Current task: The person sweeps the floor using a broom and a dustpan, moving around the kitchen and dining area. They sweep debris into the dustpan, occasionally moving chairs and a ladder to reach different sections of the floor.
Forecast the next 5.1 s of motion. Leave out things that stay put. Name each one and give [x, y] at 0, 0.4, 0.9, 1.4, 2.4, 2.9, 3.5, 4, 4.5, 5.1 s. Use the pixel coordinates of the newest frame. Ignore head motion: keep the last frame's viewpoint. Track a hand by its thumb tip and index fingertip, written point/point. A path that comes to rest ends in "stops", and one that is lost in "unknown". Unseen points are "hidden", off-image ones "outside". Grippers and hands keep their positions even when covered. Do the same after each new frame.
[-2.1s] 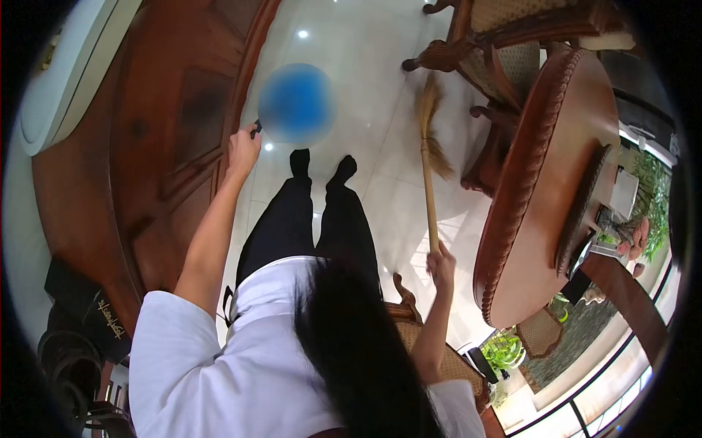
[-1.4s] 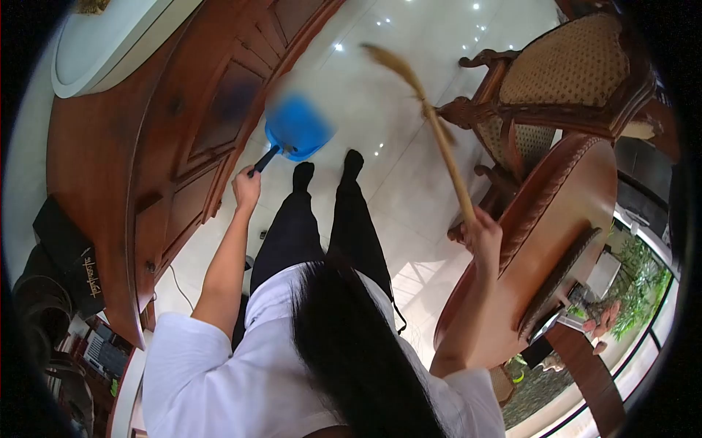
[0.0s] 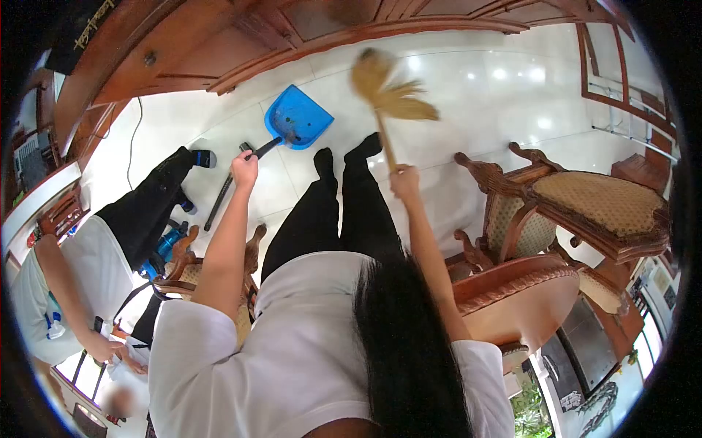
straw broom: [380, 118] [407, 143] [362, 184] [371, 161] [251, 122] [371, 129] [528, 124] [606, 142] [642, 145] [645, 151]
blue dustpan with black handle: [296, 119] [283, 126] [276, 132] [274, 136] [259, 157] [260, 150] [425, 76] [561, 77] [589, 94] [601, 97]
left hand: [253, 156]/[251, 153] [237, 164]/[234, 160] [232, 162]/[231, 154] [228, 172]/[227, 163] [238, 204]/[237, 203] [244, 203]/[240, 198] [379, 110]/[376, 104] [534, 64]/[533, 64] [578, 64]/[578, 64] [594, 65]/[592, 65]
right hand: [398, 171]/[398, 168] [460, 265]/[461, 250] [368, 219]/[363, 216] [441, 281]/[439, 267] [273, 154]/[276, 150] [469, 236]/[471, 221] [555, 198]/[549, 186] [602, 173]/[601, 173] [635, 166]/[634, 167] [643, 171]/[639, 166]

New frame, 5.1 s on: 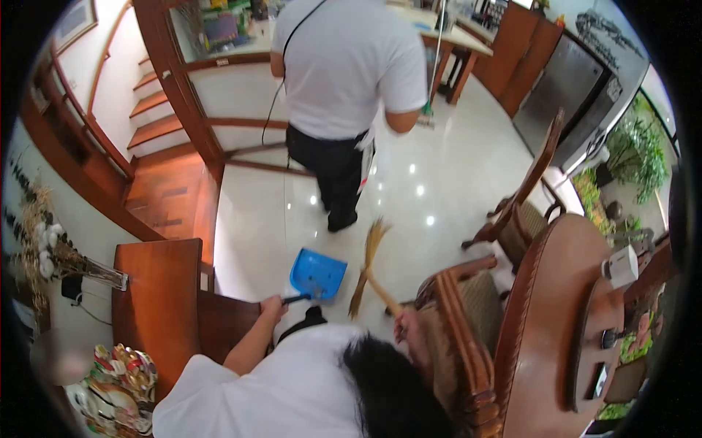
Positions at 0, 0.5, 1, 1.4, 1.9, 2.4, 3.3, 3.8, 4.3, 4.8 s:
straw broom: [373, 281] [377, 235] [369, 246] [337, 246] [321, 211] [288, 203] [378, 177] [295, 183] [248, 187] [216, 149]
blue dustpan with black handle: [317, 276] [294, 261] [289, 264] [289, 257] [283, 257] [278, 260] [278, 254] [277, 248] [276, 251] [266, 253]
left hand: [279, 297]/[281, 299] [265, 294]/[265, 294] [258, 287]/[260, 285] [268, 279]/[265, 278] [263, 281]/[261, 282] [266, 287]/[263, 290] [269, 294]/[269, 296] [289, 278]/[287, 285] [300, 277]/[299, 286] [290, 276]/[291, 280]
right hand: [406, 312]/[399, 321] [406, 276]/[403, 275] [371, 269]/[369, 272] [338, 280]/[343, 280] [367, 250]/[367, 236] [301, 221]/[306, 222] [400, 184]/[402, 188] [288, 193]/[290, 194] [241, 210]/[244, 210] [239, 140]/[241, 142]

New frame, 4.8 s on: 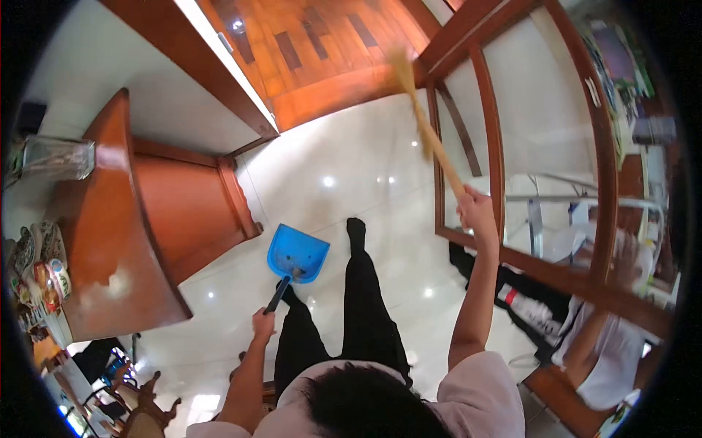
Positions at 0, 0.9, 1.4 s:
straw broom: [430, 134] [385, 90] [332, 162]
blue dustpan with black handle: [296, 255] [292, 240] [289, 252]
left hand: [273, 314]/[271, 310] [284, 318]/[285, 318] [289, 314]/[286, 310]
right hand: [459, 191]/[457, 186] [469, 136]/[466, 132] [385, 198]/[384, 192]

